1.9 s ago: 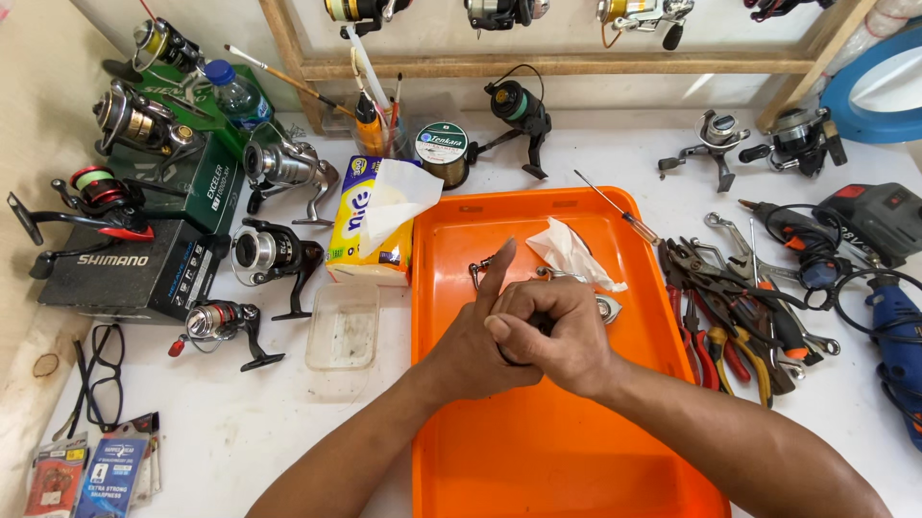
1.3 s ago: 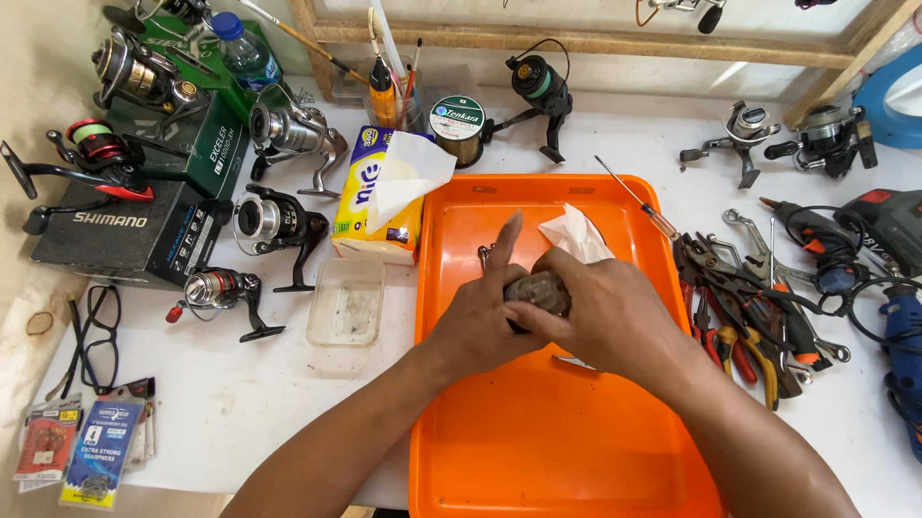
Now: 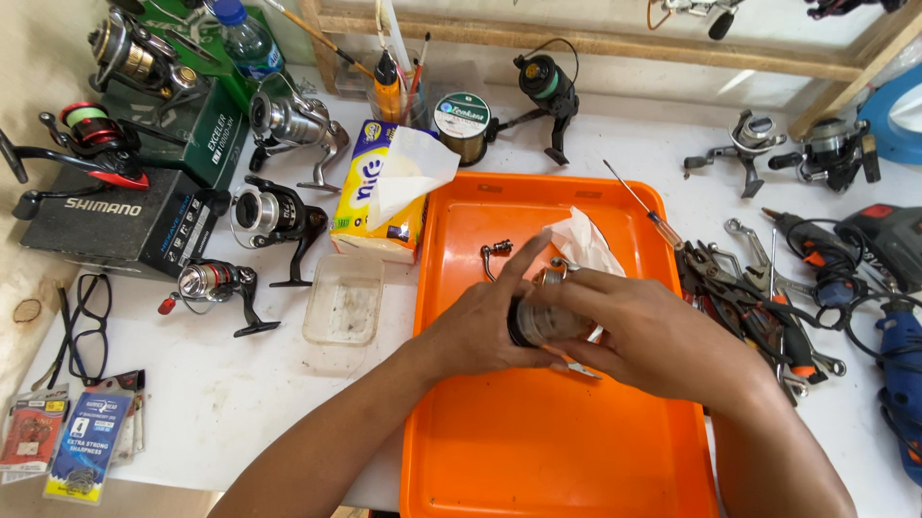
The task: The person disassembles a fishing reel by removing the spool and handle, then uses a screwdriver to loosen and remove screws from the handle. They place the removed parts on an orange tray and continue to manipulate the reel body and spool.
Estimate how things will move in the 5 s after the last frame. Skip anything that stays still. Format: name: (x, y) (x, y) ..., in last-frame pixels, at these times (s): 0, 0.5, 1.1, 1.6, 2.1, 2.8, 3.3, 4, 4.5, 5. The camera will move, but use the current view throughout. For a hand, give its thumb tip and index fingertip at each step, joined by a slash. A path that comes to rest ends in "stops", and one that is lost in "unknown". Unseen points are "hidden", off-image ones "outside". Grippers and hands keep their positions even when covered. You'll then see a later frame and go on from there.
blue screwdriver bit holder: (519, 319) (507, 288) (493, 287) (510, 315) (515, 310) (517, 328) (516, 325) (510, 302) (513, 311) (510, 301)
translucent bit holder cap: (553, 315) (609, 341) (504, 410) stops
black and orange screwdriver handle: hidden (520, 281) (503, 280) (530, 312) (627, 263) (586, 305) (620, 284) (657, 337) (668, 296) (590, 280)
small metal screwdriver bit: hidden hidden hidden hidden hidden hidden (564, 292) (612, 339) (642, 368) (642, 368)
left hand: (562, 369)/(548, 232) (545, 313)/(539, 283) (536, 304)/(520, 281) (542, 328)/(542, 301) (549, 339)/(543, 311) (547, 367)/(553, 332) (545, 361)/(549, 333) (543, 327)/(537, 307) (547, 343)/(541, 317) (536, 333)/(546, 292)
right hand: (557, 348)/(539, 313) (608, 375)/(599, 315) (510, 415)/(528, 368) (537, 324)/(533, 308) (670, 241)/(681, 231) (549, 308)/(536, 292) (574, 292)/(577, 284) (656, 351)/(675, 359) (623, 294)/(620, 273) (558, 279)/(543, 265)

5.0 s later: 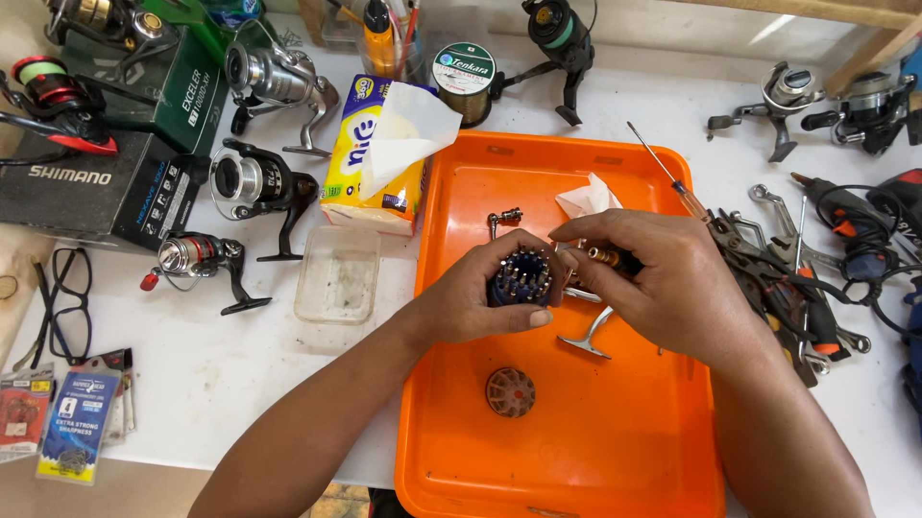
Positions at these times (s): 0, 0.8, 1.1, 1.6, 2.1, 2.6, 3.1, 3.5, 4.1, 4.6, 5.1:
black and orange screwdriver handle: (611, 258) (595, 272) (610, 256) (615, 256) (614, 264) (611, 266) (612, 264) (616, 264) (601, 291) (657, 275) (706, 257)
small metal screwdriver bit: hidden hidden hidden hidden hidden hidden hidden hidden hidden (581, 280) (647, 272)
left hand: (549, 317)/(560, 270) (566, 332)/(571, 277) (560, 327)/(568, 273) (549, 302)/(562, 265) (550, 305)/(551, 263) (550, 306)/(550, 257) (545, 295)/(550, 249) (548, 309)/(546, 247) (536, 323)/(554, 288) (537, 327)/(556, 297) (554, 305)/(555, 268)
right hand: (574, 256)/(558, 240) (557, 272)/(551, 263) (564, 255)/(559, 247) (573, 252)/(563, 244) (571, 258)/(558, 253) (571, 263)/(554, 254) (573, 264)/(559, 249) (571, 262)/(561, 247) (557, 300)/(546, 288) (601, 278)/(595, 273) (673, 262)/(664, 257)

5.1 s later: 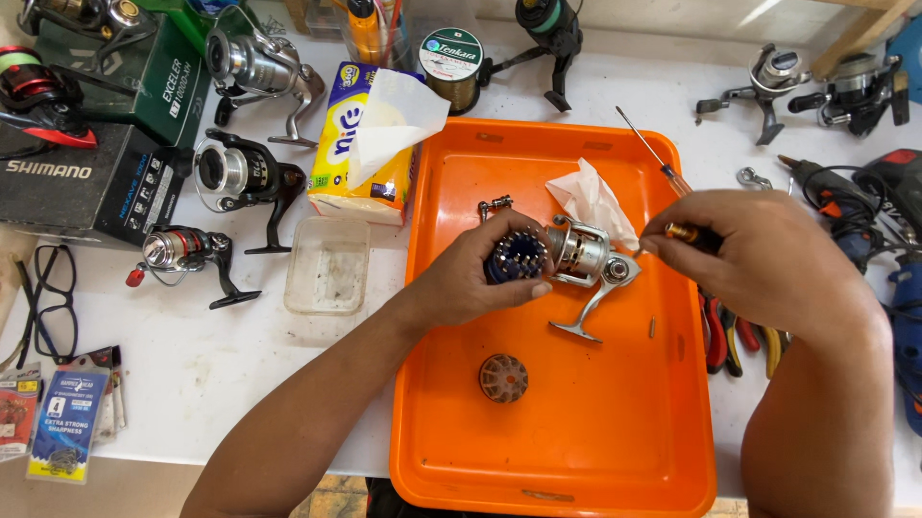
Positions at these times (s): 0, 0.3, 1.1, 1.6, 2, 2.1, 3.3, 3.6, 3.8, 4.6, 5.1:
blue screwdriver bit holder: (514, 260) (522, 269) (512, 268) (504, 273) (506, 276) (507, 278) (504, 277) (510, 271) (515, 269) (531, 272) (524, 265)
black and orange screwdriver handle: (694, 236) (662, 307) (593, 307) (578, 311) (574, 319) (573, 320) (574, 322) (586, 316) (595, 308) (612, 292) (602, 289)
left hand: (545, 288)/(545, 251) (552, 302)/(550, 262) (549, 299)/(524, 236) (548, 280)/(502, 246) (541, 276)/(499, 250) (542, 277)/(503, 250) (547, 286)/(505, 247) (541, 291)/(515, 243) (547, 299)/(520, 231) (543, 305)/(552, 225) (520, 283)/(561, 220)
right hand: (662, 243)/(653, 238) (662, 321)/(673, 326) (544, 305)/(550, 285) (533, 295)/(537, 286) (534, 296)/(541, 296) (534, 294)/(545, 300) (531, 296)/(536, 297) (537, 297)/(545, 288) (542, 291)/(550, 277) (558, 275)/(578, 256) (550, 285)/(586, 282)

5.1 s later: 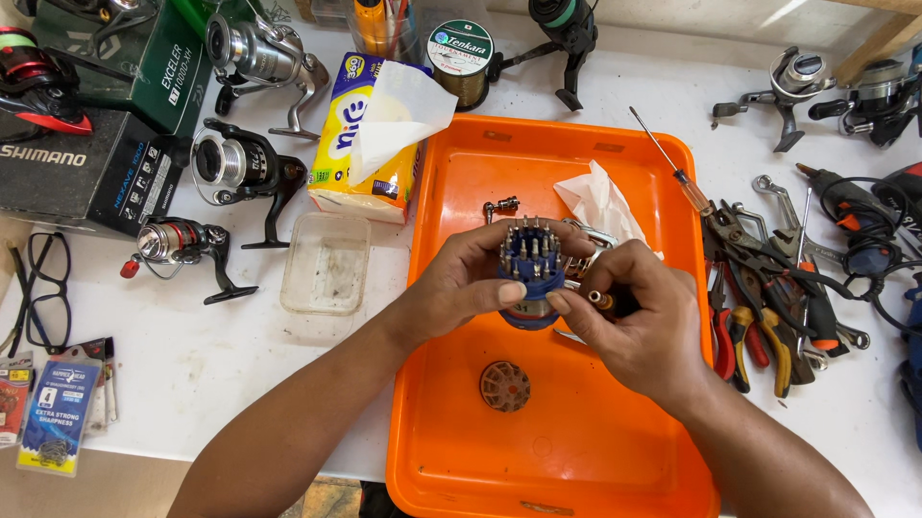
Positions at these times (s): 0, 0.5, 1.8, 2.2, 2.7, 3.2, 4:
blue screwdriver bit holder: (530, 273) (534, 271) (556, 320) (558, 324) (557, 319) (559, 319) (549, 293)
black and orange screwdriver handle: (611, 301) hidden (666, 310) (657, 322) (646, 324) (675, 295) (666, 295)
left hand: (526, 294)/(571, 227) (515, 275)/(566, 202) (549, 349)/(583, 292) (549, 350)/(592, 302) (556, 348)/(591, 299) (549, 353)/(585, 286) (549, 333)/(566, 262)
right hand: (556, 294)/(594, 292) (542, 294)/(531, 262) (599, 307)/(588, 294) (596, 329)/(585, 311) (580, 325)/(574, 299) (621, 282)/(595, 272) (604, 293)/(589, 268)

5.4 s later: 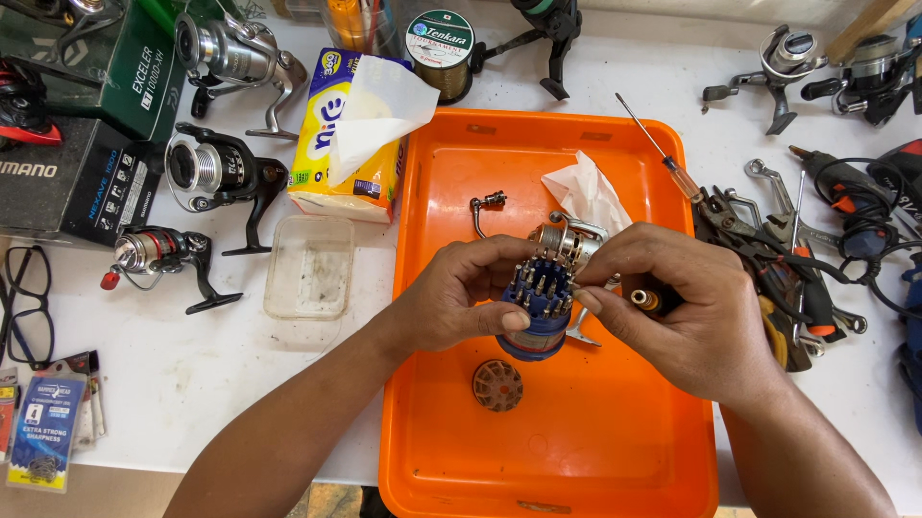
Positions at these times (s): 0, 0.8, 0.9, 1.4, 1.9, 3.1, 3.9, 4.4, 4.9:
blue screwdriver bit holder: (536, 307) (529, 283) (523, 282) (520, 283) (518, 259) (500, 286) (502, 279) (495, 256) (491, 238)
black and orange screwdriver handle: (651, 299) (701, 249) (691, 259) (660, 282) (605, 277) (562, 317) (566, 300) (626, 248) (683, 201)
small metal screwdriver bit: (571, 285) (649, 259) (646, 264) (635, 280) hidden hidden hidden hidden (654, 320)
left hand: (524, 321)/(548, 258) (547, 317)/(542, 246) (547, 316)/(536, 246) (548, 324)/(527, 249) (510, 272)/(519, 211) (514, 327)/(534, 237) (516, 313)/(491, 201) (524, 284)/(511, 207) (522, 258)/(501, 199)
right hand: (581, 291)/(586, 283) (670, 254)/(667, 251) (666, 265)/(669, 263) (641, 281)/(674, 287) (544, 281)/(550, 242) (518, 306)/(530, 262) (526, 288)/(535, 243) (528, 269)/(548, 216) (648, 184)/(637, 183)

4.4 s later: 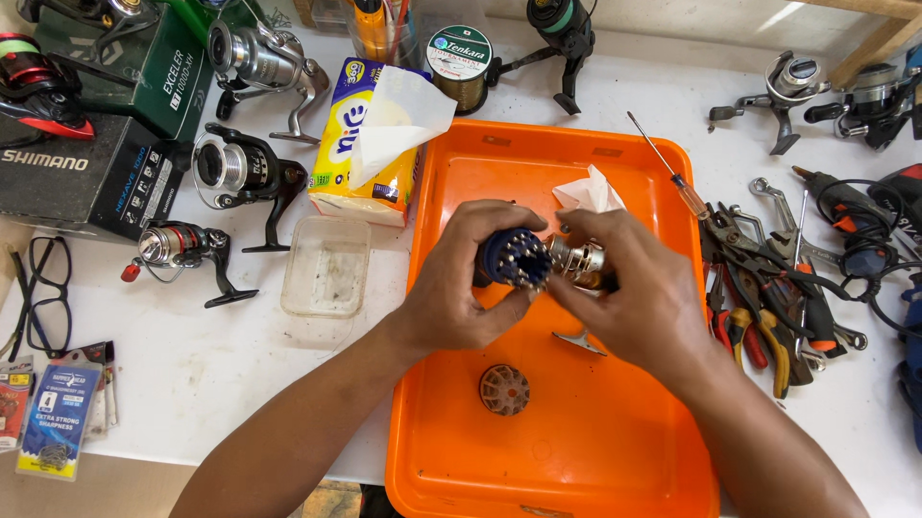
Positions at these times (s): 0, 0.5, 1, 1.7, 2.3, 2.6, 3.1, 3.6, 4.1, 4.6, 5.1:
blue screwdriver bit holder: (514, 259) (509, 242) (542, 282) (531, 289) (520, 275) (518, 269) (505, 228) (515, 239) (520, 274) (516, 276) (518, 284)
translucent bit holder cap: (503, 388) (503, 388) (503, 388) (503, 388) (503, 388) (503, 388) (503, 388) (504, 396) (604, 268) (581, 275) (577, 283)
black and orange screwdriver handle: (639, 257) (693, 213) (653, 295) (689, 290) (666, 296) (663, 289) (705, 237) (537, 405) (692, 284) (664, 283) (641, 292)
left hand: (540, 287)/(532, 212) (538, 263)/(521, 205) (559, 316)/(550, 255) (568, 319)/(548, 256) (560, 295)/(527, 244) (554, 293)/(526, 241) (517, 244)/(500, 200) (533, 268)/(521, 204) (548, 316)/(553, 246) (557, 330)/(553, 231) (557, 347)/(560, 247)
right hand: (543, 274)/(565, 223) (661, 196)/(649, 195) (590, 284)/(585, 261) (619, 260)/(623, 250) (598, 273)/(603, 262) (599, 266)/(604, 256) (656, 226)/(658, 205) (515, 415)/(515, 391) (617, 285)/(610, 242) (588, 297)/(587, 251) (583, 320)/(580, 250)

